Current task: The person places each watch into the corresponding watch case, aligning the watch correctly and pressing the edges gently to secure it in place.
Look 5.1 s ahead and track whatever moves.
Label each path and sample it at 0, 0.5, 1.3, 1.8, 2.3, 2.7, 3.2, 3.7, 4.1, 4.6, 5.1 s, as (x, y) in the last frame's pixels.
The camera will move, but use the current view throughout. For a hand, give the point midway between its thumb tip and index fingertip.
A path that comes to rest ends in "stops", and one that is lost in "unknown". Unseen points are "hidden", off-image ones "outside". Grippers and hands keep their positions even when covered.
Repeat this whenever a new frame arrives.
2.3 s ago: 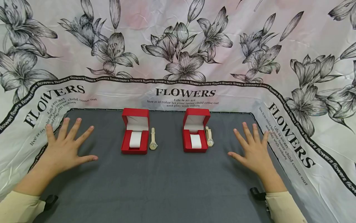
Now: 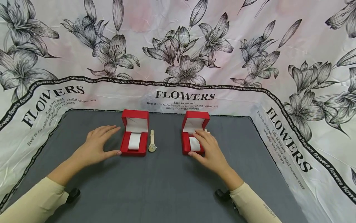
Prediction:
left hand: (124, 140) (128, 140) (131, 139) (134, 139) (137, 140) (138, 140) (138, 140) (139, 142) (139, 141) (138, 140) (137, 138)
right hand: (194, 143) (185, 143) (175, 142) (168, 142) (162, 143) (159, 145) (157, 146) (156, 147) (156, 146) (157, 144) (160, 142)

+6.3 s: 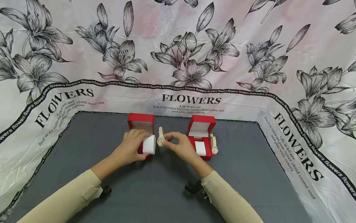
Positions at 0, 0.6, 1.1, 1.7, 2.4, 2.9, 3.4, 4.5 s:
white watch cushion: (149, 145) (153, 148) (155, 145) (154, 141) (153, 136) (152, 137) (150, 137) (152, 139)
cream-strapped wristwatch: (161, 141) (158, 143) (158, 141) (158, 137) (158, 133) (156, 134) (154, 135) (156, 139)
left hand: (153, 145) (157, 146) (158, 144) (157, 140) (156, 135) (155, 136) (153, 136) (156, 139)

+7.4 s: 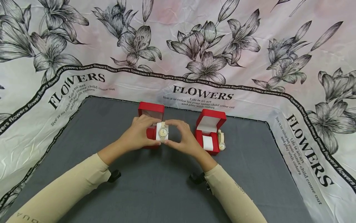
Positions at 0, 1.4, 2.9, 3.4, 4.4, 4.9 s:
white watch cushion: (162, 132) (159, 132) (149, 131) (148, 131) (147, 135) (147, 135)
cream-strapped wristwatch: (163, 133) (160, 131) (150, 129) (150, 130) (147, 135) (147, 135)
left hand: (164, 132) (161, 132) (150, 130) (149, 131) stops
right hand: (168, 133) (166, 132) (157, 131) (155, 132) (153, 134) (154, 134)

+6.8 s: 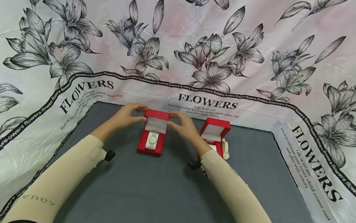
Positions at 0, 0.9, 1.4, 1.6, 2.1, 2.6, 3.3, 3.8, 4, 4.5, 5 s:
red hinged watch box: (154, 132) (154, 133) (153, 135) (153, 135) (152, 136) (152, 137) (152, 139) (151, 139) (151, 139) stops
left hand: (150, 113) (150, 114) (149, 118) (148, 120) (147, 123) (146, 125) (145, 130) (145, 132) (145, 133) (145, 137) (145, 143)
right hand: (171, 118) (171, 121) (169, 124) (169, 125) (169, 128) (168, 130) (167, 134) (166, 136) (166, 137) (166, 142) (163, 149)

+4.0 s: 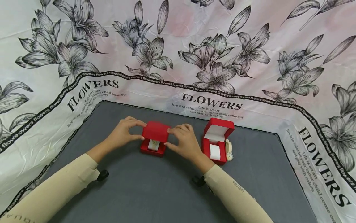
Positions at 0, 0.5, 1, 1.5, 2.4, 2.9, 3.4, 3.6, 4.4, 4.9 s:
left hand: (149, 132) (148, 136) (148, 142) (155, 135) (212, 144) (219, 149) stops
right hand: (169, 137) (169, 141) (166, 149) (189, 144) (240, 143) (243, 147) (242, 149) (238, 150) (234, 154) (233, 155)

